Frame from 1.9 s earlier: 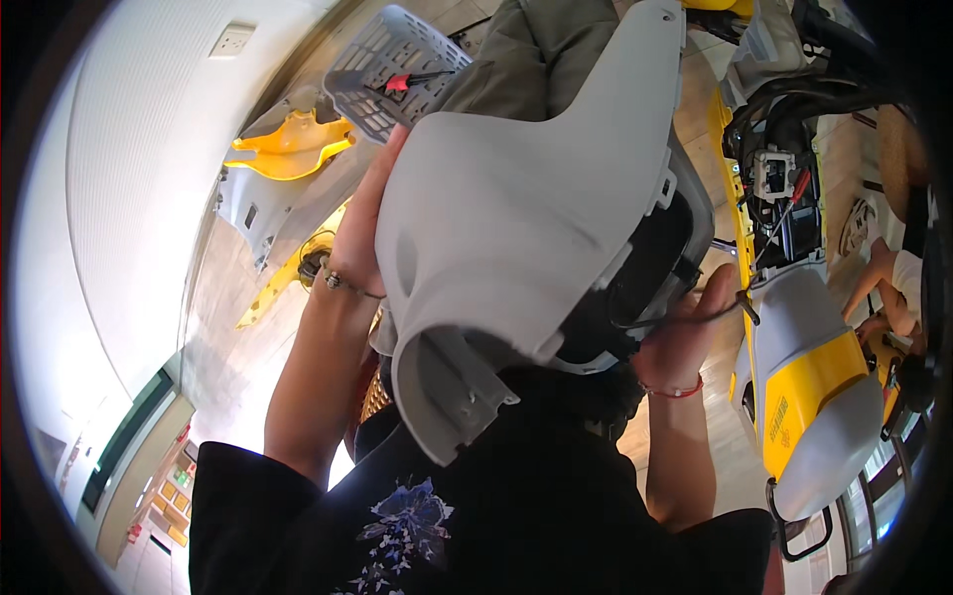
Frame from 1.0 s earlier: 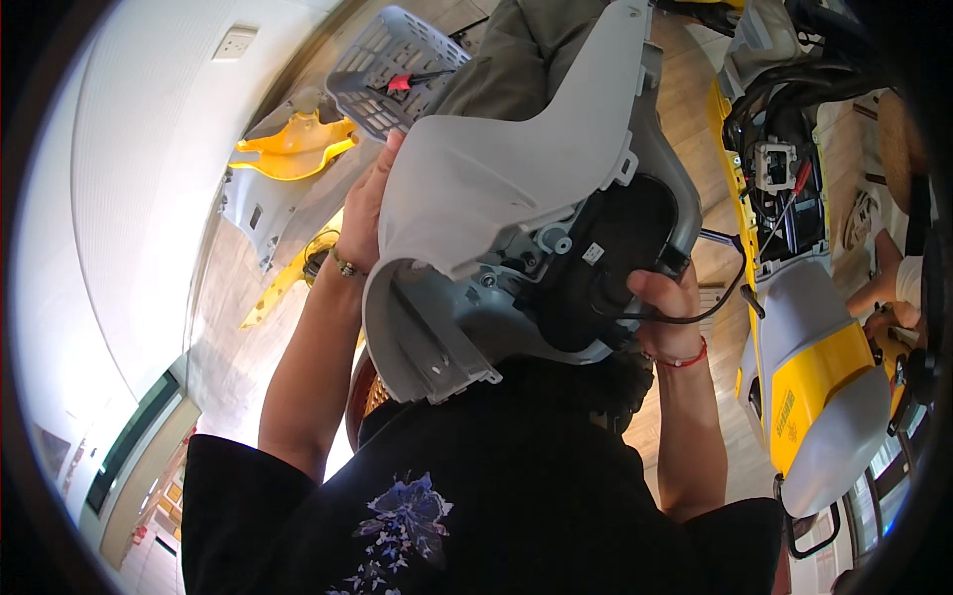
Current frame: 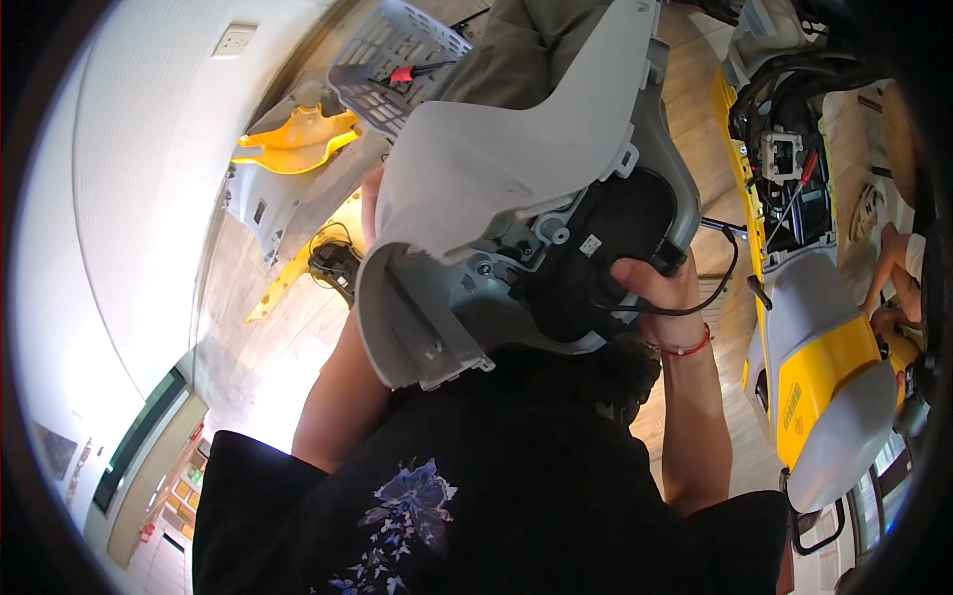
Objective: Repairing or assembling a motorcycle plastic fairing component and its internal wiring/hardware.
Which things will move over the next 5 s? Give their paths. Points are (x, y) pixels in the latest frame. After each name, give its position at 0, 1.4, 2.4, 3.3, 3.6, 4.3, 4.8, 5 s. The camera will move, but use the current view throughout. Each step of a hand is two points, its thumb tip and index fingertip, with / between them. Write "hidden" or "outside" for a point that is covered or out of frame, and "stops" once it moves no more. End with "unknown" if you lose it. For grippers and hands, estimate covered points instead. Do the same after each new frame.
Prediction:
grey plastic handlebar fairing with black display and mount: (529, 216) (618, 222) (622, 228) (645, 211) (624, 229) (628, 275) (603, 230) (602, 224)
left hand: (377, 168)/(422, 157) (616, 260)/(583, 276) (646, 274)/(590, 295) (641, 321)/(558, 312) (683, 398)/(625, 381) (670, 429)/(630, 417) (653, 357)/(594, 321) (610, 353)/(572, 300)
right hand: (616, 265)/(617, 212) (663, 326)/(659, 272) (667, 340)/(661, 286) (629, 375)/(640, 320) (649, 365)/(681, 288) (642, 367)/(658, 319) (632, 359)/(666, 273) (632, 343)/(669, 261)

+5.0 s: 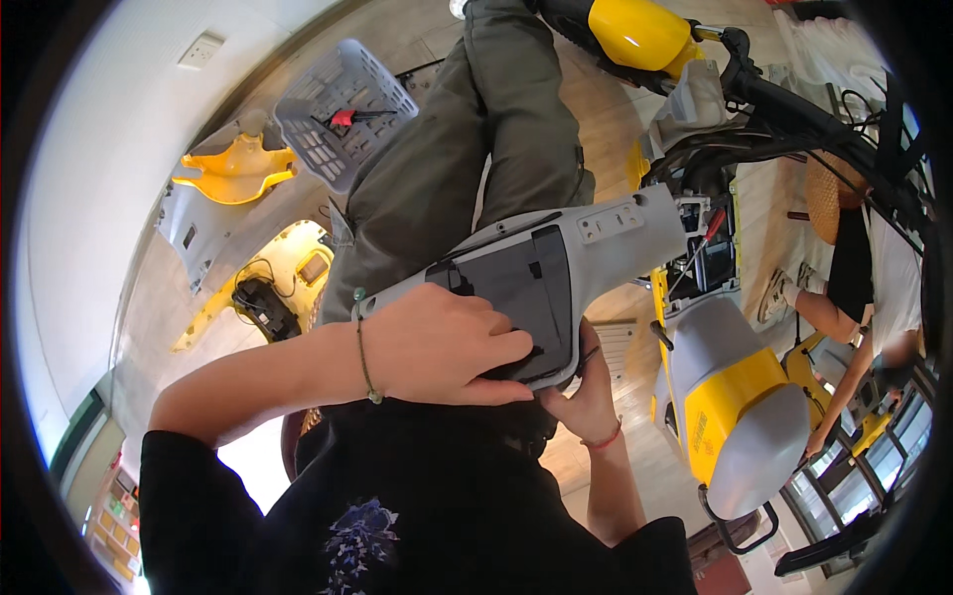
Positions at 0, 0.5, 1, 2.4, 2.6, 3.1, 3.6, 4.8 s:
grey plastic handlebar fairing with black display and mount: (514, 286) (513, 282) (519, 286) (529, 283) (533, 283) (512, 275) (505, 262) (517, 284)
handful of small dark screws: hidden hidden hidden (392, 274) (413, 278) hidden hidden hidden
left hand: (519, 395)/(486, 352) (492, 371)/(469, 338) (502, 377)/(482, 345) (376, 226)/(435, 224) (408, 246)/(439, 235) (417, 243)/(427, 249) (401, 317)/(412, 323) (433, 410)/(441, 394)
right hand: (539, 386)/(573, 315) (535, 372)/(573, 304) (530, 375)/(569, 312) (546, 366)/(567, 322) (549, 361)/(569, 323) (567, 348)/(585, 315) (569, 345)/(586, 308) (629, 376)/(644, 367)

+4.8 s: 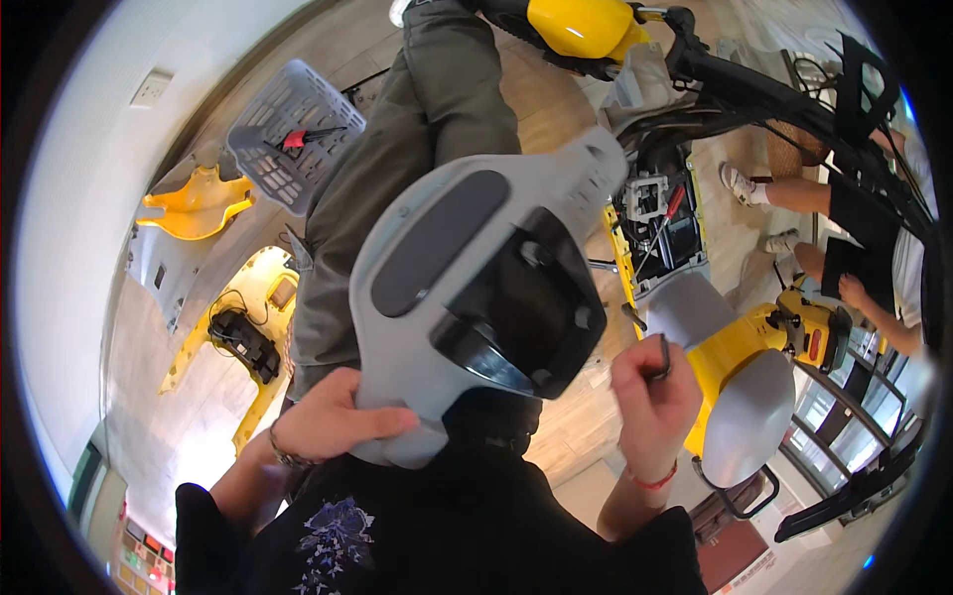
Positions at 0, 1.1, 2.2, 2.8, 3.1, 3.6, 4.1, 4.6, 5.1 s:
grey plastic handlebar fairing with black display and mount: (476, 290) (474, 275) (420, 256) (430, 254) (457, 260) (498, 281) (518, 291) (508, 282) (505, 297)
black hex key: (664, 358) (603, 350) (525, 323) hidden hidden hidden hidden hidden hidden
left hand: (411, 423)/(417, 406) (395, 422)/(400, 399) (330, 357)/(357, 354) (349, 364)/(372, 366) (412, 414)/(420, 402) (436, 429)/(433, 407) (452, 431)/(450, 415) (435, 444)/(433, 418) (435, 482)/(430, 441)
right hand: (597, 368)/(610, 358) (562, 351)/(593, 302) (479, 322)/(519, 257) (495, 333)/(539, 261) (541, 335)/(595, 274) (576, 363)/(615, 296) (587, 378)/(632, 313) (587, 376)/(633, 301) (586, 389)/(625, 307)

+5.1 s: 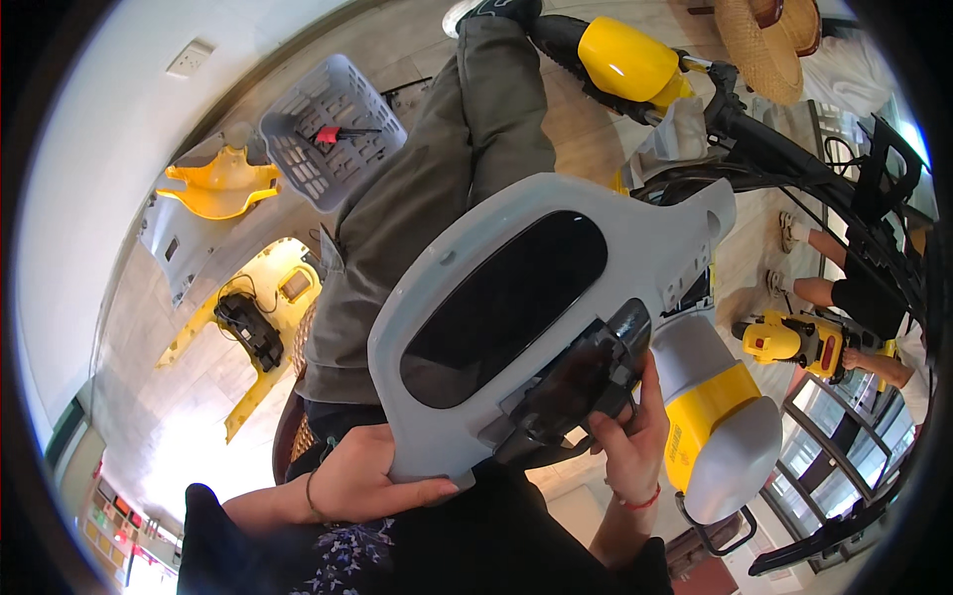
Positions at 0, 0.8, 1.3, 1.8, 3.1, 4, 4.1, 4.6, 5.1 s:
grey plastic handlebar fairing with black display and mount: (533, 327) (507, 313) (530, 331) (537, 342) (567, 341) (570, 353) (575, 353) (535, 338) (531, 322)
black hex key: hidden hidden (567, 398) (595, 413) (621, 444) (626, 459) (622, 456) (580, 419) (595, 380)
left hand: (450, 493)/(446, 454) (455, 465)/(446, 449) (462, 469)/(458, 448) (465, 487)/(461, 459) (464, 489)/(455, 459) (452, 495)/(450, 460) (451, 496)/(452, 463) (441, 476)/(443, 445) (461, 464)/(443, 445)
right hand: (594, 419)/(638, 348) (515, 424)/(563, 367) (518, 442)/(551, 402) (537, 471)/(578, 419) (537, 485)/(583, 447) (535, 498)/(575, 468) (530, 489)/(580, 453) (507, 464)/(546, 421) (530, 442)/(570, 391)

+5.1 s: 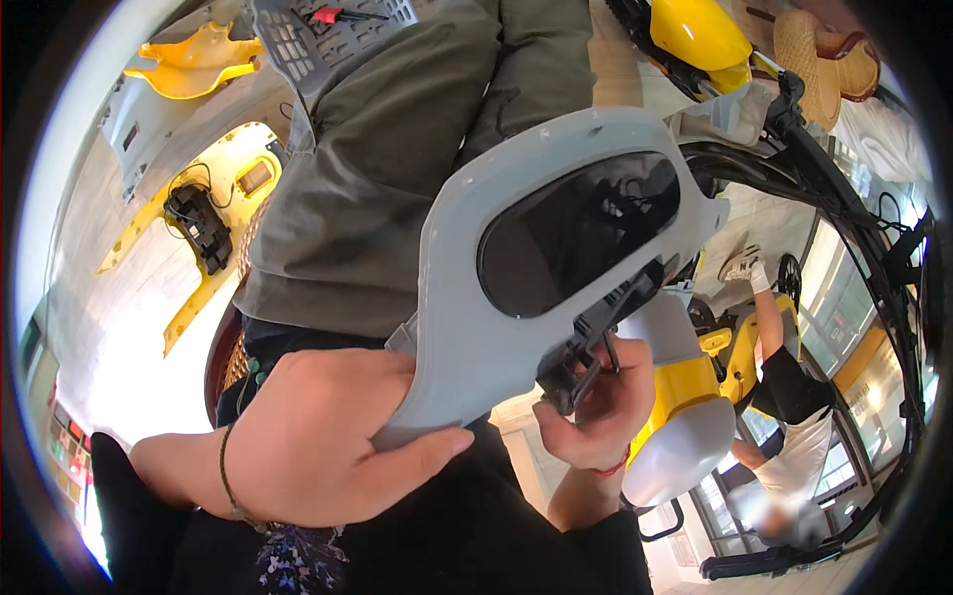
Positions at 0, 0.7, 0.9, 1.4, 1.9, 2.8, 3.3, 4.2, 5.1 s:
grey plastic handlebar fairing with black display and mount: (558, 268) (531, 228) (528, 224) (524, 212) (518, 311) (528, 249) (508, 258) (512, 219) (538, 233)
black hex key: (612, 354) (627, 287) (626, 282) (616, 275) hidden hidden hidden (567, 288) (505, 294)
left hand: (449, 448)/(424, 417) (451, 317)/(392, 316) (458, 290)/(386, 286) (456, 251)/(393, 292) (454, 284)/(453, 296) (495, 463)/(511, 422) (521, 441)/(505, 417) (543, 390)/(546, 374) (437, 197)/(455, 198)
right hand: (520, 413)/(581, 361) (531, 346)/(594, 289) (533, 330)/(594, 275) (515, 327)/(577, 269) (549, 378)/(593, 305) (594, 304)/(588, 258) (607, 275)/(601, 257) (595, 305)/(589, 284) (525, 332)/(520, 302)

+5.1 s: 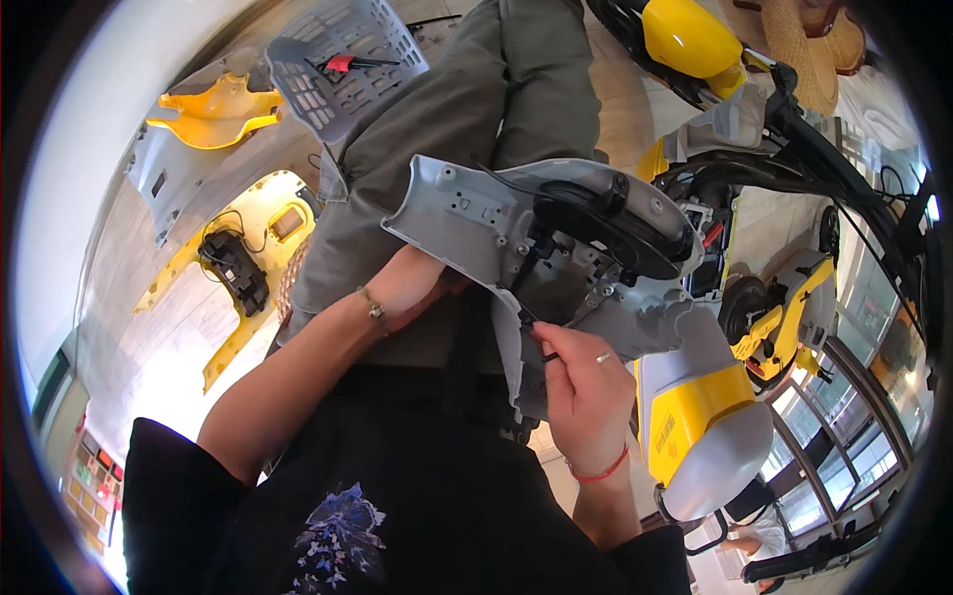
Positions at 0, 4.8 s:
black hex key: (530, 321) (549, 326)
right hand: (552, 355)/(545, 328) (574, 360)/(567, 332)

